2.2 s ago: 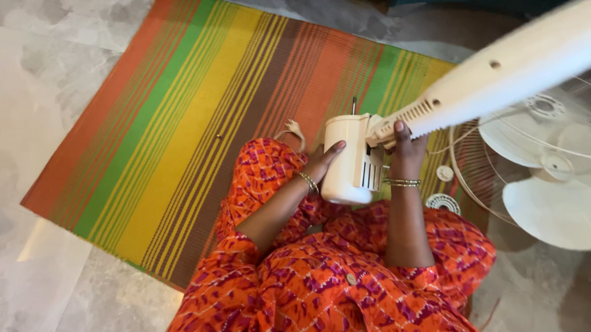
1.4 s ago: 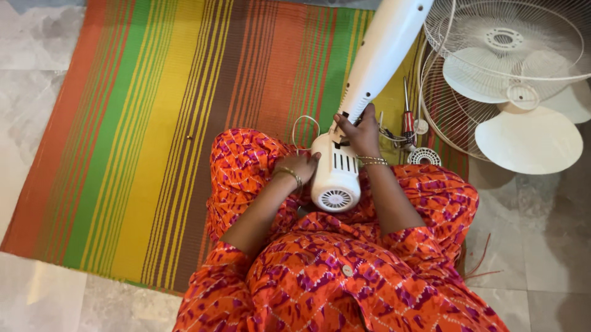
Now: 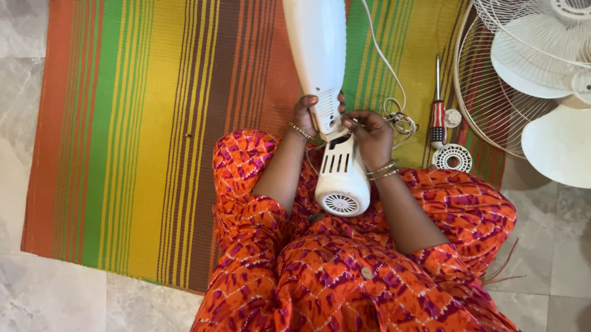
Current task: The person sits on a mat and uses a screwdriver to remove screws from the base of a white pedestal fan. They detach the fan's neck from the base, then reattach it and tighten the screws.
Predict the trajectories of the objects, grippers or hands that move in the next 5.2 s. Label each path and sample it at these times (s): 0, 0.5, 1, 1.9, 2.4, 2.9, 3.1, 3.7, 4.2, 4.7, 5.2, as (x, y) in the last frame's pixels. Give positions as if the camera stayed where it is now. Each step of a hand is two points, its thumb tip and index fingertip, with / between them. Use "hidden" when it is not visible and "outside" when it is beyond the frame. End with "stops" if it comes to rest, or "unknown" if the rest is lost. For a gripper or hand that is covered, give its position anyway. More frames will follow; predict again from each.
long metal bolt: (352, 119) (342, 118) (336, 125) (333, 127) (332, 127) (333, 127) (332, 127) (331, 128) stops
left hand: (313, 99)/(337, 87) (304, 96)/(330, 88) (301, 94)/(324, 86) (300, 94)/(327, 88) (303, 95)/(327, 91) stops
right hand: (346, 122)/(349, 115) (343, 123)/(348, 117) (337, 133)/(343, 126) (332, 135)/(338, 129) (332, 134)/(339, 130) (332, 132)/(340, 129) (332, 133)/(339, 130) (330, 137)/(334, 130) (331, 135)/(335, 127) (330, 127)/(337, 125) (333, 123)/(340, 135)

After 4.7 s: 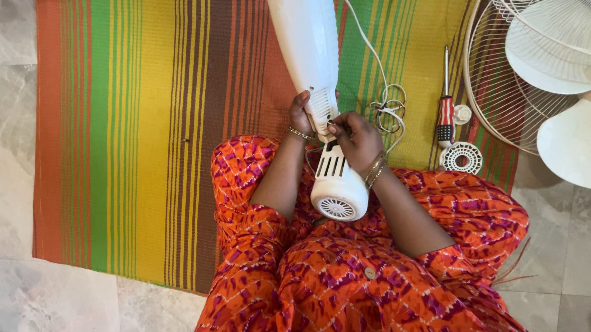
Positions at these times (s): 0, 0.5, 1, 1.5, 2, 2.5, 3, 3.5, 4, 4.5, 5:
white fan body with motor: (317, 77) (316, 80) (321, 82) (325, 84) (328, 85) stops
left hand: (303, 93)/(327, 82) (303, 93)/(329, 83) (308, 95)/(331, 82) (312, 99)/(334, 85) (316, 100)/(338, 87) (315, 98)/(339, 87) (316, 98)/(339, 88) (319, 100)/(339, 86) (321, 101)/(343, 88) (317, 99)/(341, 89) (311, 94)/(340, 85)
right hand: (331, 128)/(338, 125) (334, 124)/(343, 135) (330, 133)/(340, 128) (337, 131)/(349, 133) (334, 126)/(349, 138) (334, 134)/(345, 132) (336, 137)/(348, 136) (337, 136)/(344, 132) (340, 131)/(346, 139) (339, 134)/(349, 129) (338, 132)/(346, 128)

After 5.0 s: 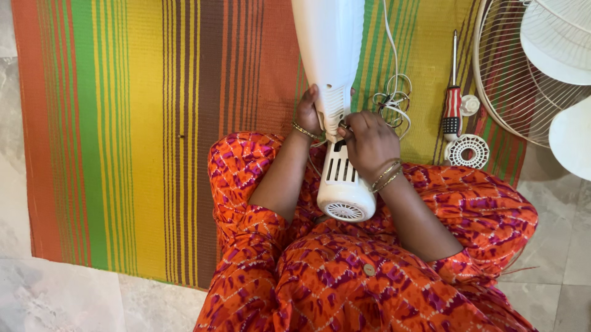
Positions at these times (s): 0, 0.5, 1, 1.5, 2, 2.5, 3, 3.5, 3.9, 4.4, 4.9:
white fan body with motor: (332, 74) (331, 74) (338, 77) (363, 56) (360, 38) (354, 34) (356, 38) (353, 33) (353, 35) (347, 26) (344, 27)
flag-pattern screwdriver: (453, 90) (453, 90) (453, 90) (453, 90) (453, 90) (453, 90) (453, 90) (453, 90) (453, 90) (453, 90) (467, 76)
long metal bolt: (343, 124) (342, 123) (346, 126) (363, 122) (369, 104) hidden hidden hidden hidden hidden hidden
left hand: (311, 87)/(342, 76) (303, 82)/(339, 71) (302, 74)/(346, 70) (336, 84)/(353, 74) (356, 100)/(353, 62) (353, 100)/(350, 62) (353, 103)/(350, 62) (350, 104)/(347, 63) (351, 106)/(346, 62) (349, 97)/(347, 61) (335, 83)/(339, 75)
right hand: (341, 129)/(350, 124) (354, 117)/(354, 128) (344, 135)/(356, 133) (365, 125)/(373, 122) (374, 109)/(377, 103) (366, 84)/(369, 99) (367, 100)/(371, 107) (364, 104)/(370, 97) (363, 85)/(357, 99) (363, 94)/(365, 95) (454, 69)/(474, 69)

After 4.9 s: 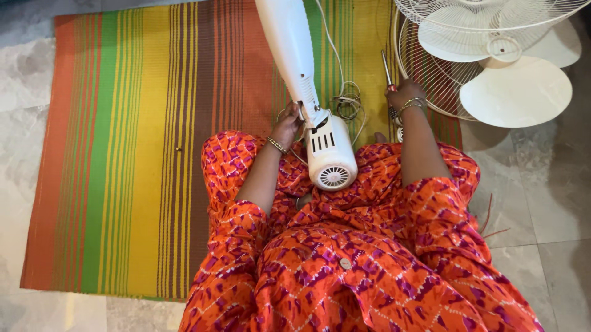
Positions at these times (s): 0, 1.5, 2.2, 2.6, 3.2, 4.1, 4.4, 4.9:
flag-pattern screwdriver: (392, 89) (390, 90) (389, 92) (386, 89) (383, 86) (380, 96) (379, 88) (380, 91)
left hand: (297, 110)/(300, 105) (309, 121)/(306, 97) stops
right hand: (386, 91)/(402, 91) (437, 96)/(422, 78) (436, 96)/(421, 79) (423, 80)/(425, 72) (412, 91)/(426, 69) (411, 91)/(426, 80) (418, 91)/(424, 72) (422, 63)/(426, 72)

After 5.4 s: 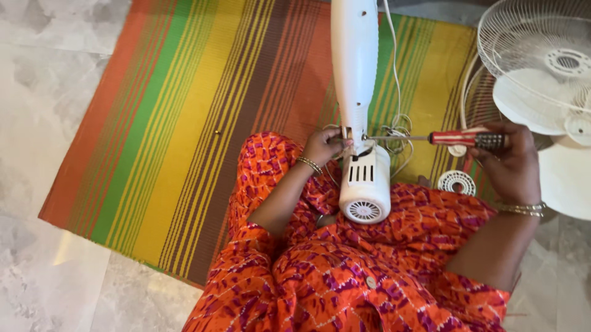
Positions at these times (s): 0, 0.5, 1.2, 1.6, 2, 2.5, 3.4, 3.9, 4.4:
flag-pattern screwdriver: (438, 138) (438, 147) (444, 147) (441, 141) (445, 149) (439, 146) (436, 142) (440, 142) (432, 146)
right hand: (471, 150)/(490, 129) (477, 142)/(485, 150) (486, 150)/(494, 146) (482, 157)/(507, 135) (497, 146)/(503, 150) (472, 160)/(493, 139) (471, 155)/(490, 137) (485, 136)/(492, 141) (471, 156)/(484, 139)

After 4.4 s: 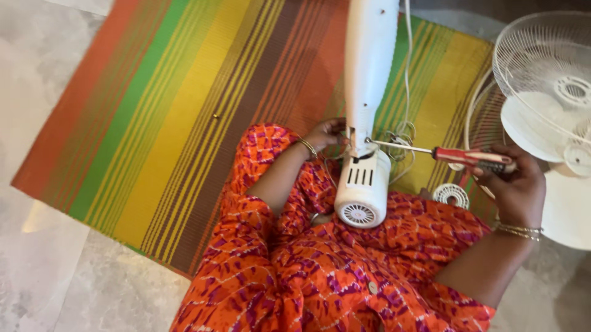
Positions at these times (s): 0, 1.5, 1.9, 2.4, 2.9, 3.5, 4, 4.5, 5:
white fan body with motor: (361, 101) (362, 99) (364, 99) (363, 100) (367, 102) (389, 103) (419, 111) (414, 114) (419, 117)
flag-pattern screwdriver: (442, 154) (439, 150) (443, 150) (478, 137) (455, 134) (443, 139) (445, 152) stops
left hand: (345, 142)/(350, 123) (348, 143)/(352, 129) (348, 142)/(350, 136) (349, 142)/(347, 136) (351, 144)/(353, 135) (362, 158)/(367, 133) (373, 172)/(387, 156) (294, 105)/(294, 96) (222, 118)/(220, 115)
right hand: (480, 169)/(495, 154) (471, 166)/(489, 149) (478, 164)/(496, 148) (513, 155)/(535, 146) (445, 148)/(466, 140) (415, 143)/(431, 138) (396, 144)/(401, 133) (391, 149)/(402, 134) (393, 152)/(407, 129)

